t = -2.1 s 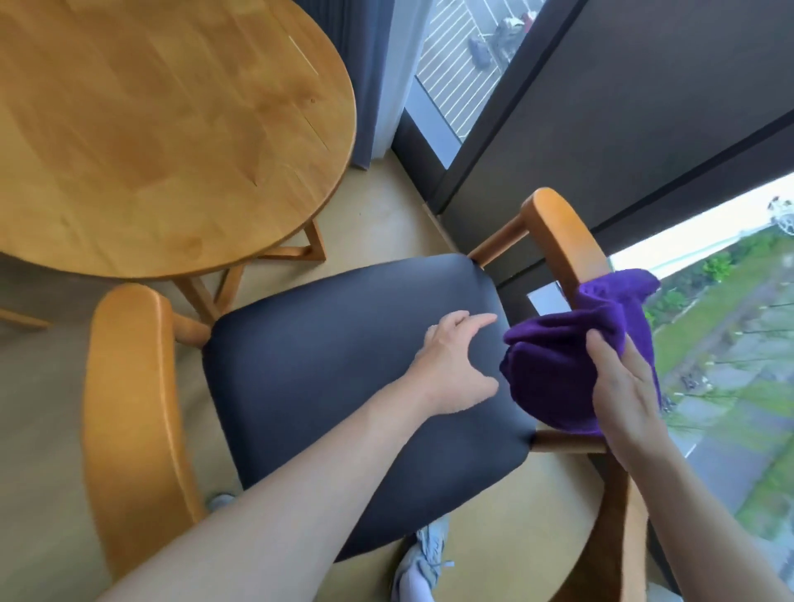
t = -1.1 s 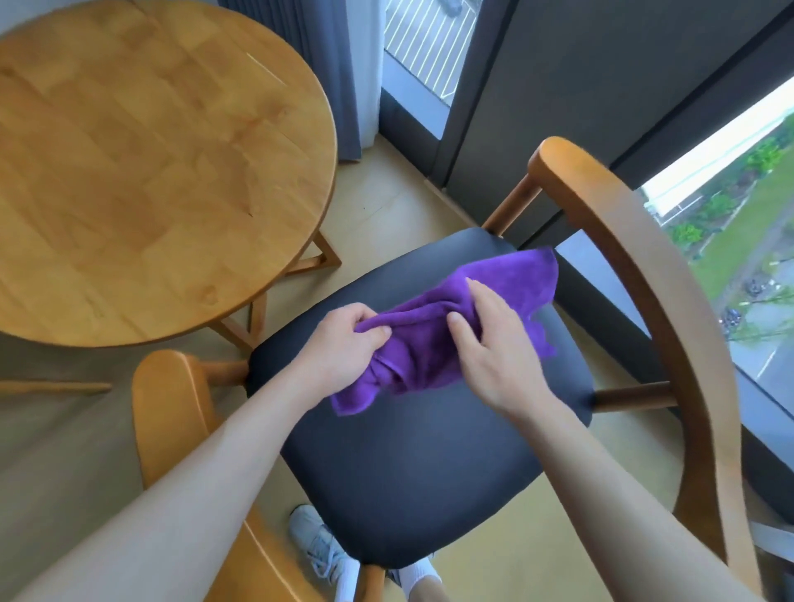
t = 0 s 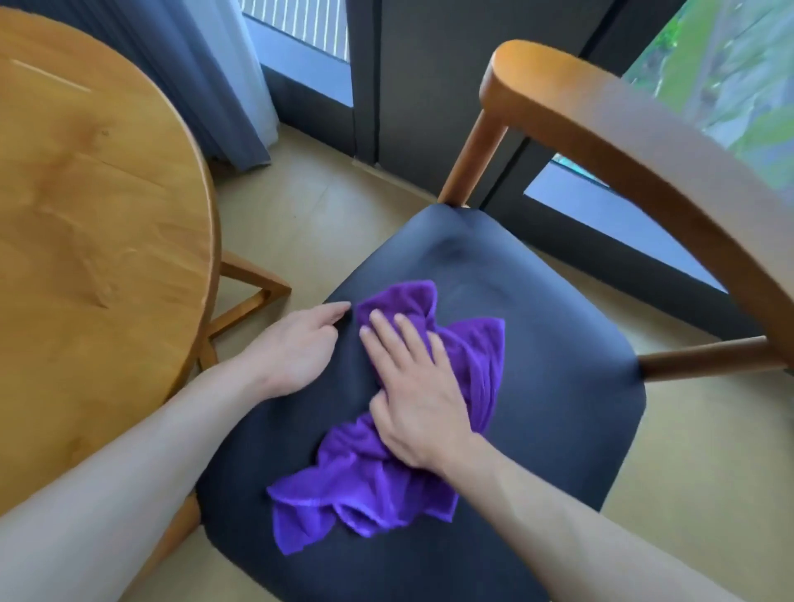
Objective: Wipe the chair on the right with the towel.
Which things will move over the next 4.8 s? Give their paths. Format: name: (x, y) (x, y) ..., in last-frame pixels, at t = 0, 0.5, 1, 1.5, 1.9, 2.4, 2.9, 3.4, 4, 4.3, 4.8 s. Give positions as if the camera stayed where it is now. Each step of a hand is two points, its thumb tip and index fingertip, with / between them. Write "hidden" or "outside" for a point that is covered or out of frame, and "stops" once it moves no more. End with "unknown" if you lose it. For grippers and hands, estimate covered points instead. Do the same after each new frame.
purple towel: (399, 428) (444, 340) (436, 350) (445, 330) (475, 343) (501, 364) (500, 345) (542, 414) (542, 485) (570, 447) (540, 508)
left hand: (323, 327)/(348, 297) (344, 389)/(350, 307) (352, 391)/(347, 304) (347, 387)/(346, 305) (347, 391)/(345, 304) (363, 311)/(384, 276) (431, 285)/(433, 241) (431, 295)/(433, 237) (495, 374)/(544, 291) (490, 375)/(542, 293) (486, 372)/(534, 293)
right hand: (381, 392)/(368, 328) (438, 260)/(436, 214) (431, 288)/(409, 249) (454, 266)/(429, 223) (485, 262)/(492, 224) (549, 336)/(557, 275) (487, 288)/(492, 228) (568, 352)/(603, 317) (613, 468)/(634, 419) (598, 395)/(607, 346) (577, 430)/(615, 399)

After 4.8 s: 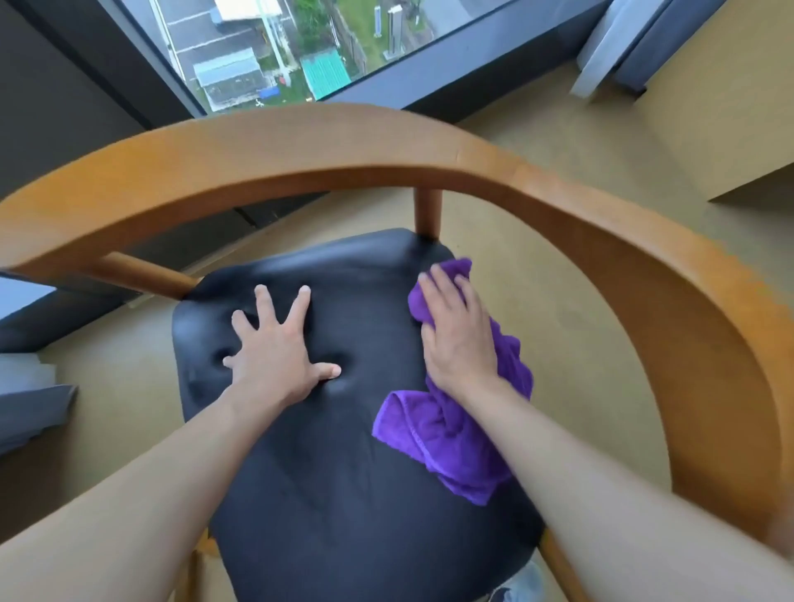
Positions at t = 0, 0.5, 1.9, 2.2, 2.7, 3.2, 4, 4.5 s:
purple towel: (462, 397) (463, 410) (437, 427) (429, 395) (435, 434) (420, 409) (371, 404) (360, 414)
left hand: (342, 367)/(304, 284) (342, 367)/(302, 283) (343, 369)/(301, 282) (317, 379)/(275, 298) (294, 448)/(234, 343) (294, 448)/(235, 342) (292, 449)/(233, 349) (287, 471)/(195, 446)
right hand: (430, 325)/(428, 278) (439, 349)/(449, 331) (383, 337)/(381, 317) (370, 330)/(362, 287) (367, 418)/(342, 407) (352, 443)/(336, 445) (302, 344)/(278, 313) (354, 479)/(281, 464)

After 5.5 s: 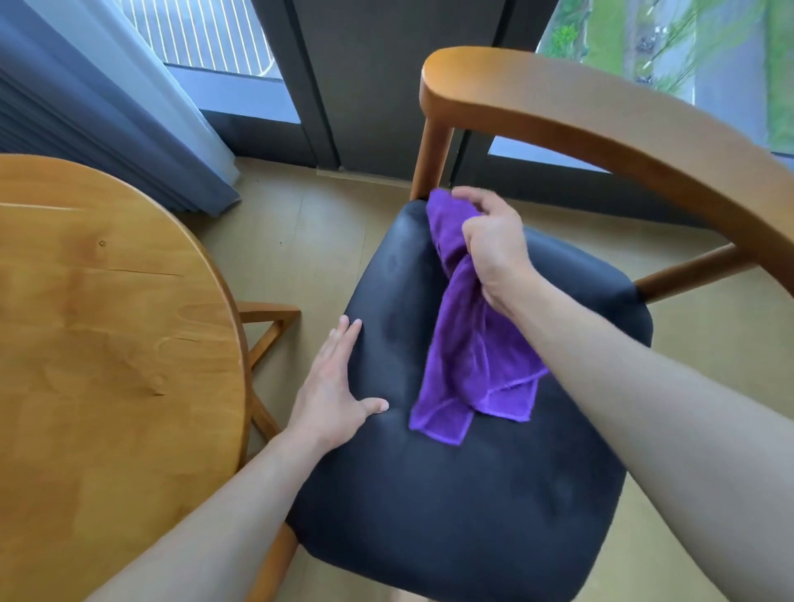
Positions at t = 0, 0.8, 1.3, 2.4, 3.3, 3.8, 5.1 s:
purple towel: (471, 329) (456, 354) (443, 265) (448, 280) (385, 378) (375, 376) (356, 519)
left hand: (387, 403)/(355, 318) (458, 341)/(435, 323) (382, 239)/(352, 226) (431, 258)/(404, 235) (361, 377)/(362, 334) (365, 324)/(368, 310) (328, 515)/(317, 489)
right hand: (462, 236)/(445, 199) (438, 311)/(452, 321) (506, 259)/(498, 250) (543, 318)/(571, 272) (439, 363)/(444, 306) (435, 370)/(441, 307) (459, 361)/(443, 307)

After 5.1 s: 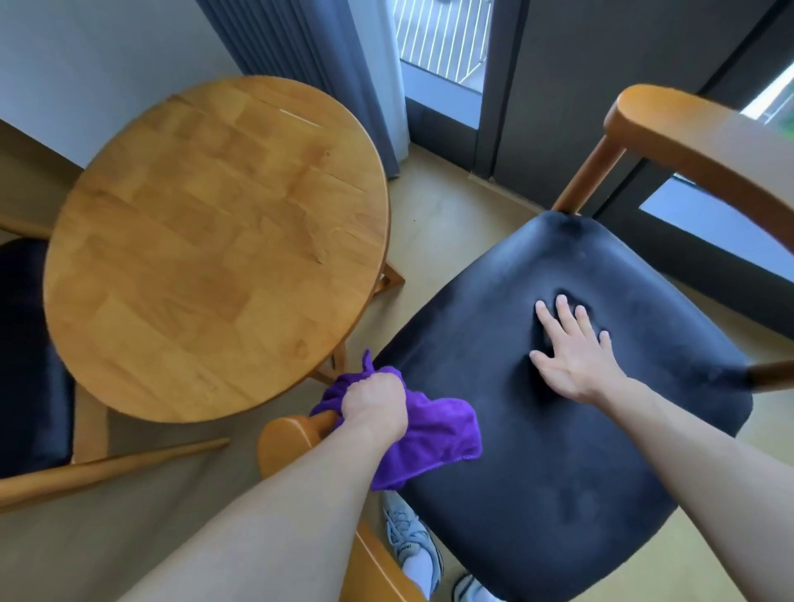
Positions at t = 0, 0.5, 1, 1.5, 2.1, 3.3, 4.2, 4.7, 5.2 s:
purple towel: (399, 425) (405, 408) (430, 452) (483, 516) (435, 468) (500, 550) (544, 562) (521, 538) (614, 505)
left hand: (383, 408)/(380, 389) (404, 393)/(395, 357) (401, 422)/(375, 409) (482, 519)/(439, 482) (415, 470)/(398, 463) (510, 540)/(480, 520) (551, 555)/(508, 541) (563, 529)/(502, 516) (599, 459)/(577, 443)
right hand: (536, 351)/(541, 303) (557, 362)/(541, 302) (510, 410)/(466, 331) (506, 416)/(461, 330) (508, 417)/(460, 335) (505, 414)/(459, 335) (505, 416)/(460, 336) (505, 414)/(460, 335) (512, 413)/(462, 336)

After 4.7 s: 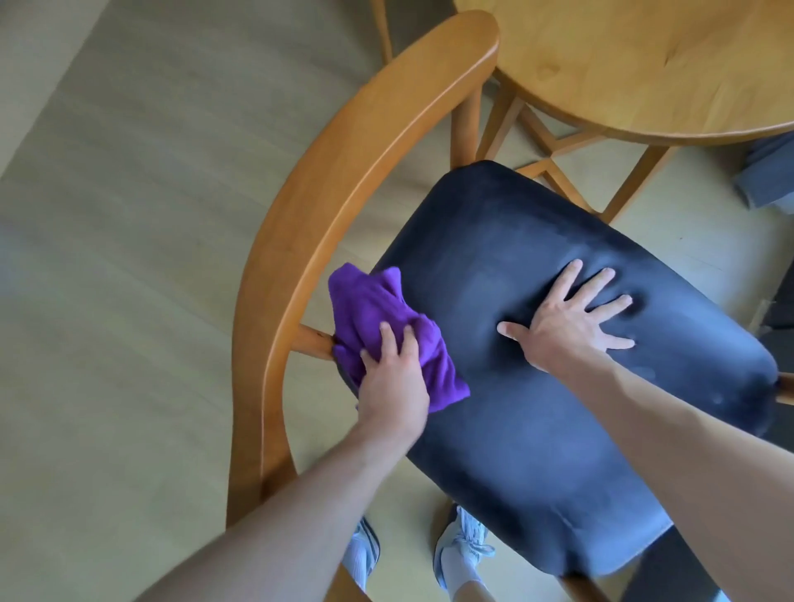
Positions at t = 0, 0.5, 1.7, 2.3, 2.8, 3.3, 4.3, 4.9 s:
purple towel: (391, 335) (447, 405) (466, 361) (478, 308) (488, 276) (468, 386) (625, 302) (527, 348)
left hand: (404, 373)/(404, 318) (491, 388)/(497, 373) (392, 391)/(418, 307) (395, 394)/(418, 308) (392, 382)/(410, 307) (399, 396)/(394, 308) (402, 395)/(400, 314) (406, 400)/(429, 304)
right hand: (495, 322)/(579, 263) (499, 328)/(578, 266) (454, 362)/(464, 332) (459, 292)/(469, 269) (479, 261)/(483, 225) (459, 372)/(440, 351) (627, 287)/(611, 249) (492, 350)/(488, 321)

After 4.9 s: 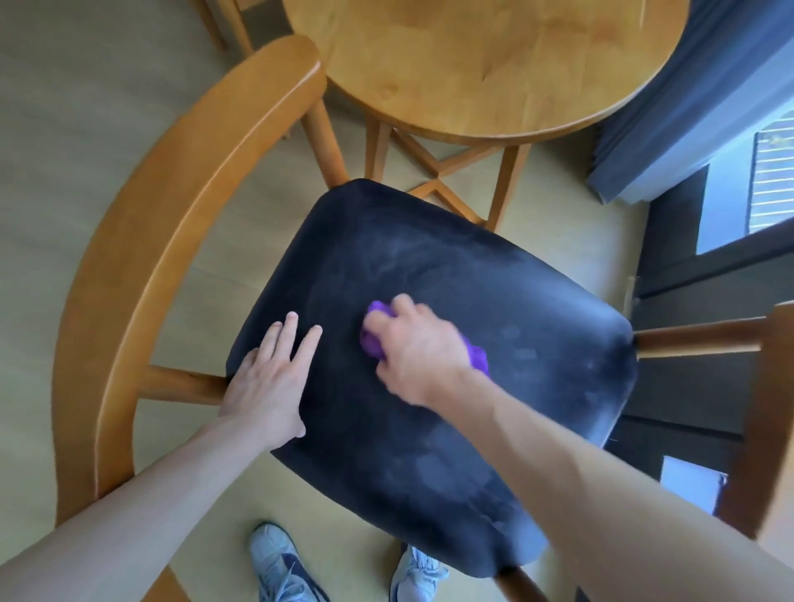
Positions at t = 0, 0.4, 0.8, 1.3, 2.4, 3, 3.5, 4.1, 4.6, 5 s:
purple towel: (416, 344) (509, 355) (465, 411) (448, 443) (513, 399) (552, 409) (553, 361) (544, 407) (456, 456) (411, 424)
left hand: (309, 424)/(314, 318) (401, 435)/(403, 324) (405, 434)/(401, 322) (404, 438)/(397, 330) (414, 417)/(443, 355) (431, 355)/(525, 303) (431, 356)/(519, 305) (464, 333)/(557, 340) (459, 351)/(569, 368) (458, 350)/(570, 369)
right hand: (383, 352)/(375, 325) (515, 345)/(532, 331) (470, 395)/(469, 364) (445, 452)/(446, 422) (534, 408)/(547, 396) (557, 369)/(602, 397) (569, 339)/(610, 353) (552, 395)/(592, 418) (474, 458)/(498, 480) (408, 410)/(423, 436)

